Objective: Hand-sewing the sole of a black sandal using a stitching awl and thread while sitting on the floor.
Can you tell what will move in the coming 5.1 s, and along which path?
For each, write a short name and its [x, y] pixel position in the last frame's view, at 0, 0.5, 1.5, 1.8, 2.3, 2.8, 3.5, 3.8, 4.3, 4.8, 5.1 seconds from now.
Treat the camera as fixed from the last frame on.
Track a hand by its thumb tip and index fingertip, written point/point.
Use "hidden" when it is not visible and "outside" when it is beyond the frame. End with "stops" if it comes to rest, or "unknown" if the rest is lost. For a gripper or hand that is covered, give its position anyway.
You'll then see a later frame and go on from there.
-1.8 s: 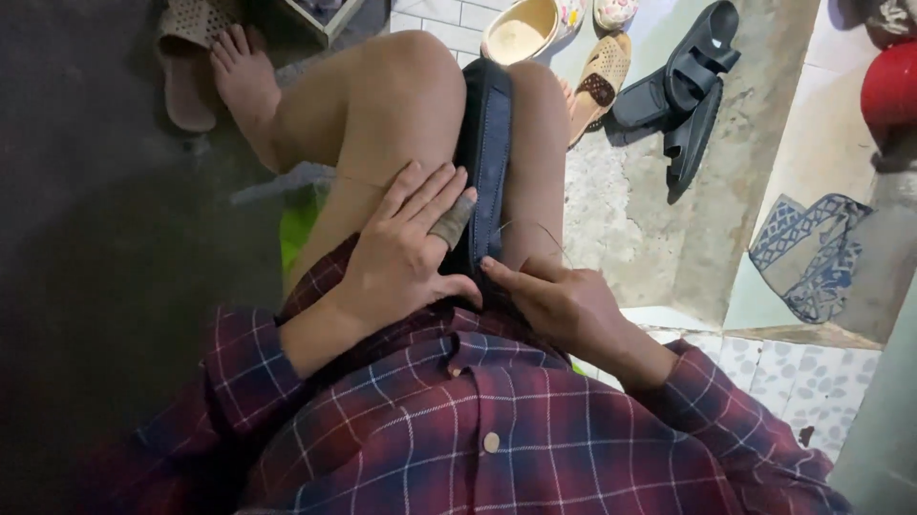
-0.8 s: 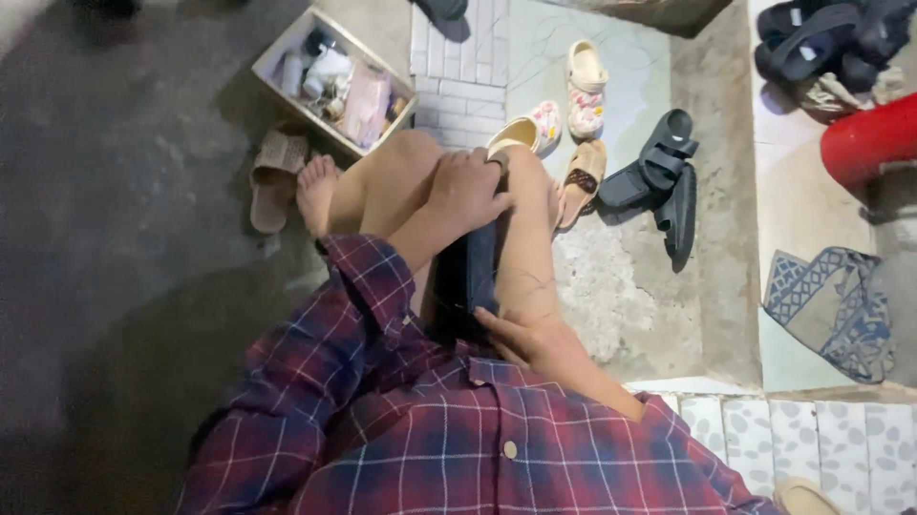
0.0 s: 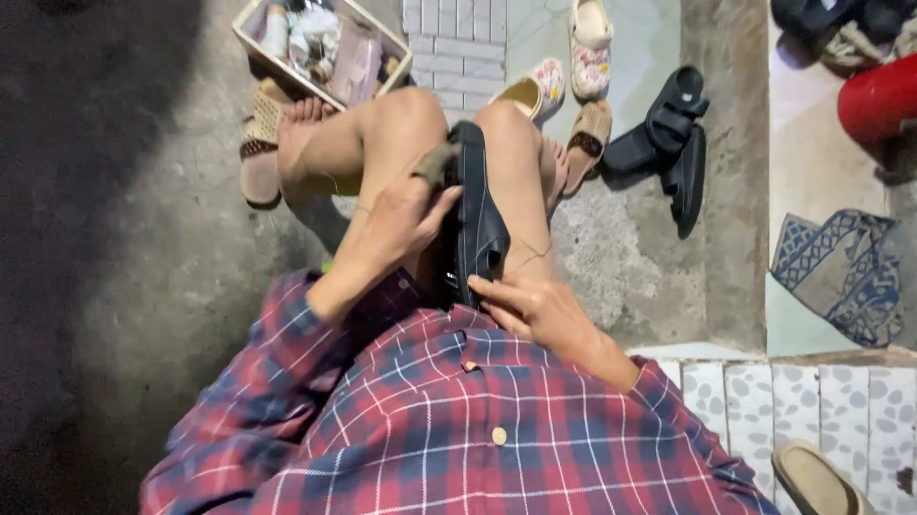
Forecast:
wooden-handled stitching awl: hidden [494, 272] [537, 300] [576, 257] [586, 246] [500, 284] [499, 283] [503, 292] [518, 284] outside [646, 231]
long thin sewing thread: [527, 250] [523, 252] [506, 293] [511, 277] [509, 293] [493, 284] [486, 284] [496, 285] [503, 279] [510, 293] [510, 281]
left hand: [462, 194]/[445, 181] [440, 304]/[422, 301] [436, 282]/[446, 246] [399, 231]/[397, 226] [432, 255]/[444, 240] [422, 258]/[419, 260] [419, 261]/[405, 276] [420, 264]/[406, 277] [427, 266]/[424, 258] [425, 282]/[418, 270] [427, 284]/[415, 276]
right hand: [491, 308]/[473, 287] [492, 296]/[468, 275] [587, 324]/[548, 304] [567, 262]/[548, 233] [563, 240]/[569, 206] [517, 298]/[505, 284] [512, 296]/[497, 280] [515, 302]/[500, 289] [524, 301]/[508, 290] outside [624, 238]/[623, 191]

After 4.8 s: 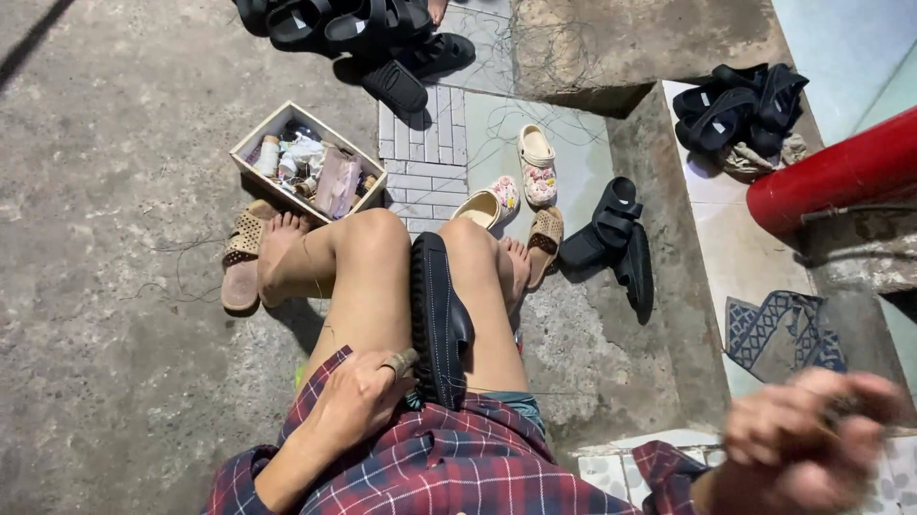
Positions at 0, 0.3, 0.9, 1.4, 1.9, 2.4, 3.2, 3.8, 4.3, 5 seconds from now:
wooden-handled stitching awl: [834, 411] [600, 330] [536, 370] [495, 378] [490, 386] [490, 375] [475, 384] [473, 385] [470, 381] [466, 375]
long thin sewing thread: [487, 392] [487, 379] [476, 384] [458, 384] [454, 381] [455, 352] [492, 355] [492, 363] [492, 363] [426, 394]
left hand: [407, 385]/[401, 374] [409, 387]/[398, 380] [414, 384]/[391, 393] [411, 372]/[409, 388] [387, 304]/[400, 334] [438, 250]/[431, 276] [415, 334]/[416, 288] [437, 408]/[406, 366] [443, 411]/[427, 326] [410, 411]/[392, 413]
right hand: [866, 428]/[873, 386] [582, 337]/[577, 296] [512, 377]/[507, 357] [477, 390]/[472, 381] [470, 404]/[465, 393] [468, 397]/[466, 395] [495, 398]/[465, 366] [495, 395]/[459, 366] [485, 405]/[450, 379] [469, 392]/[445, 375]

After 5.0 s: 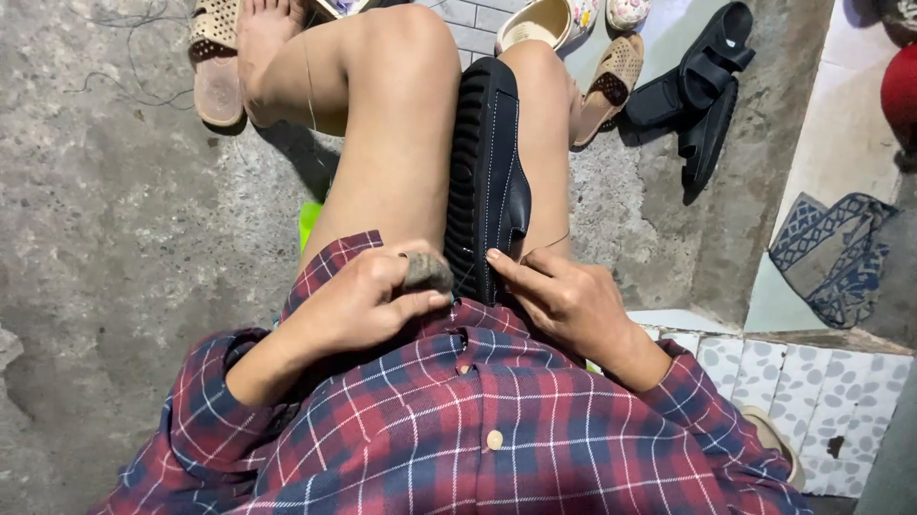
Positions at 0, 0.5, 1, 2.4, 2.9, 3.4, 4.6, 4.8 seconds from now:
wooden-handled stitching awl: [513, 262] [515, 262] [564, 280] hidden [545, 273] [542, 272] hidden hidden
long thin sewing thread: [461, 279] [466, 254] [510, 266] [451, 258] [495, 244] [499, 237] [362, 176] [362, 176]
left hand: [444, 303]/[422, 302] [466, 269]/[454, 257] [457, 247]/[464, 221] [445, 276]/[416, 237] [444, 193]/[457, 227] [515, 10]/[505, 67] [481, 296]/[473, 184] [487, 297]/[471, 187]
right hand: [513, 282]/[486, 259] [514, 283]/[487, 259] [607, 310]/[571, 276] [854, 348]/[864, 361] [536, 282]/[535, 258] [512, 292]/[507, 289] [536, 289]/[504, 254] [540, 289]/[501, 250]

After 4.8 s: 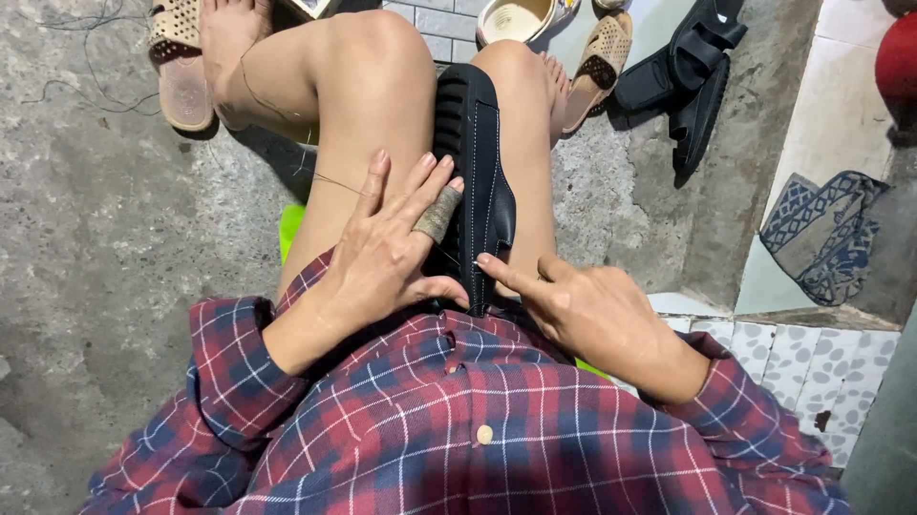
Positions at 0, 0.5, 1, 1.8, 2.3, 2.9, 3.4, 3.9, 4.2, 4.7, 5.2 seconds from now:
wooden-handled stitching awl: hidden hidden [502, 261] [487, 268] [524, 302] [517, 285] [539, 309] [561, 283] [522, 291] [524, 275] [507, 275]
long thin sewing thread: [337, 182] [337, 182] [444, 283] [456, 270] [498, 273] [495, 270] [498, 266] [501, 267] [489, 266] [497, 236] [505, 225]
left hand: [470, 304]/[451, 191] [471, 306]/[449, 188] [421, 301]/[414, 304] [449, 277]/[435, 255] [420, 238]/[414, 222] [478, 290]/[454, 287] [460, 295]/[447, 271] [435, 257]/[464, 250] [442, 166]/[452, 199] [513, 20]/[503, 81] [412, 162]/[403, 154]
right hand: [526, 292]/[484, 255] [505, 293]/[471, 263] [503, 286]/[473, 265] [514, 294]/[481, 265] [556, 314]/[517, 289] [534, 296]/[516, 285] [580, 323]/[555, 321] [544, 301]/[555, 255] [511, 292]/[508, 278] [495, 284]/[498, 281] [536, 301]/[500, 260]

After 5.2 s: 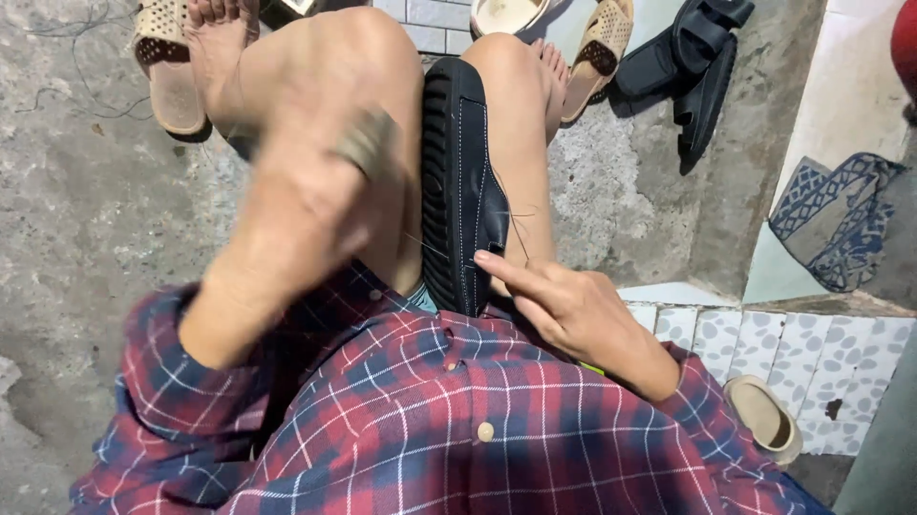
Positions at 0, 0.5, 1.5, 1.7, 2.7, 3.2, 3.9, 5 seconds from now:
wooden-handled stitching awl: [494, 272] [494, 266] [494, 255] [492, 255] [536, 289] [517, 273] [585, 280] [518, 266]
long thin sewing thread: [487, 222] [490, 212] [478, 214] [470, 220] [488, 249] [489, 247] [494, 260] [398, 226]
left hand: [389, 159]/[379, 151] [452, 301]/[448, 178] [408, 291]/[397, 285] [414, 302]/[433, 301] [374, 205]/[356, 232] [391, 226]/[342, 251] [397, 219]/[417, 239] [299, 76]/[247, 55]
right hand: [525, 298]/[486, 256] [509, 287]/[480, 253] [488, 278]/[465, 257] [493, 278]/[465, 256] [558, 304]/[527, 286] [529, 282]/[509, 275] [547, 282]/[578, 219] [529, 277]/[495, 236]

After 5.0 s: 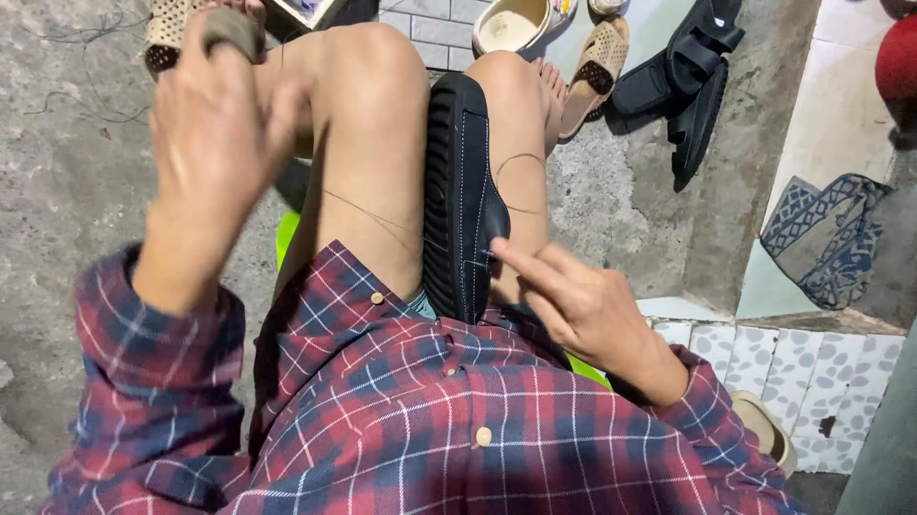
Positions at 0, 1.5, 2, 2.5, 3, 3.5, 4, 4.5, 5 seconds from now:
wooden-handled stitching awl: [519, 272] [489, 264] [495, 270] [497, 270] [516, 301] [531, 270] [507, 267] [507, 265] [832, 330]
long thin sewing thread: [401, 232] [506, 190] [421, 283] [431, 261] [484, 273] [507, 264] [489, 255] stops
left hand: [309, 85]/[260, 64] [456, 303]/[441, 181] [384, 317]/[370, 320] [428, 282]/[415, 267] [391, 224]/[397, 218] [475, 272]/[457, 273] [465, 285]/[428, 293] [456, 285]/[424, 292] [407, 281]/[360, 283]
right hand: [528, 283]/[496, 243] [493, 287]/[464, 253] [488, 286]/[460, 260] [489, 288]/[457, 262] [559, 321]/[520, 283] [540, 286]/[542, 286] [521, 280]/[524, 282] [515, 278]/[526, 287] [916, 314]/outside

